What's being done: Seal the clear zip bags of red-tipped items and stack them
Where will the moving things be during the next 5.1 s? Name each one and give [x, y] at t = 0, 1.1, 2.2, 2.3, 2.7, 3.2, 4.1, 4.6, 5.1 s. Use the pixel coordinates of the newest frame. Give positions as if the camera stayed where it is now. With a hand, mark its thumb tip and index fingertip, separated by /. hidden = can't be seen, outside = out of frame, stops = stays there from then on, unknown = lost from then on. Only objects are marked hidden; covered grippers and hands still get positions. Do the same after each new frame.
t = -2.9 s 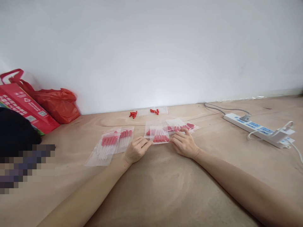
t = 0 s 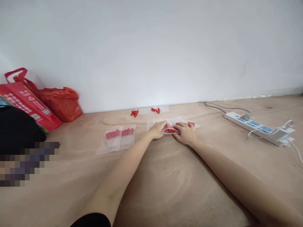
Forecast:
clear zip bag of red-tipped items: [169, 127] [157, 131] [161, 133] stops
left hand: [163, 132]/[169, 128] [153, 141]/[154, 137] [157, 150]/[159, 142] [158, 149]/[159, 143] [155, 143]/[157, 143] [154, 142]/[155, 142] [156, 141]/[157, 141] [158, 141]/[160, 140] [162, 141]/[164, 141]
right hand: [174, 132]/[173, 128] [169, 137]/[166, 138] [176, 137]/[171, 138] [175, 137]/[171, 137] [176, 138]/[172, 139] [176, 137]/[173, 139] [173, 138]/[171, 140] [171, 139]/[169, 140] [168, 140]/[167, 141]

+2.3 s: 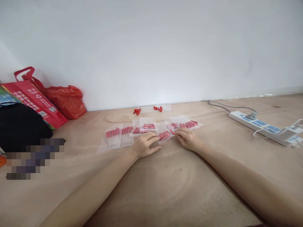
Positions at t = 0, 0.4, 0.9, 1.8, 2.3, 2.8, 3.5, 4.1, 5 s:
left hand: [160, 147]/[161, 141] [157, 141]/[159, 141] [156, 140]/[157, 140] [158, 139]/[159, 139] [160, 139]/[162, 138] [164, 139]/[166, 139] [159, 139]/[159, 139] [159, 140]/[160, 139] [156, 138]/[154, 140]
right hand: [177, 135]/[173, 135] [178, 136]/[174, 137] [178, 135]/[175, 137] [175, 136]/[173, 139] [173, 137]/[171, 139] stops

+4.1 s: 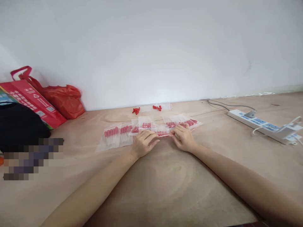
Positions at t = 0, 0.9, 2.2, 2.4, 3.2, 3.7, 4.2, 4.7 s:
clear zip bag of red-tipped items: [161, 130] [161, 130] [159, 122] [159, 122] [159, 122] hidden hidden hidden
clear zip bag of red-tipped items: [111, 137] [111, 137] [111, 137] [111, 135] [108, 121] [161, 119] [163, 127] [164, 127]
left hand: [158, 139]/[159, 137] [155, 137]/[153, 139] [125, 123]/[121, 123] unknown
right hand: [171, 135]/[172, 137] [171, 136]/[171, 138] [176, 136]/[172, 131] [175, 137]/[170, 133] [176, 137]/[173, 137] [179, 129]/[179, 126] [177, 132]/[175, 134] [177, 133]/[174, 133]

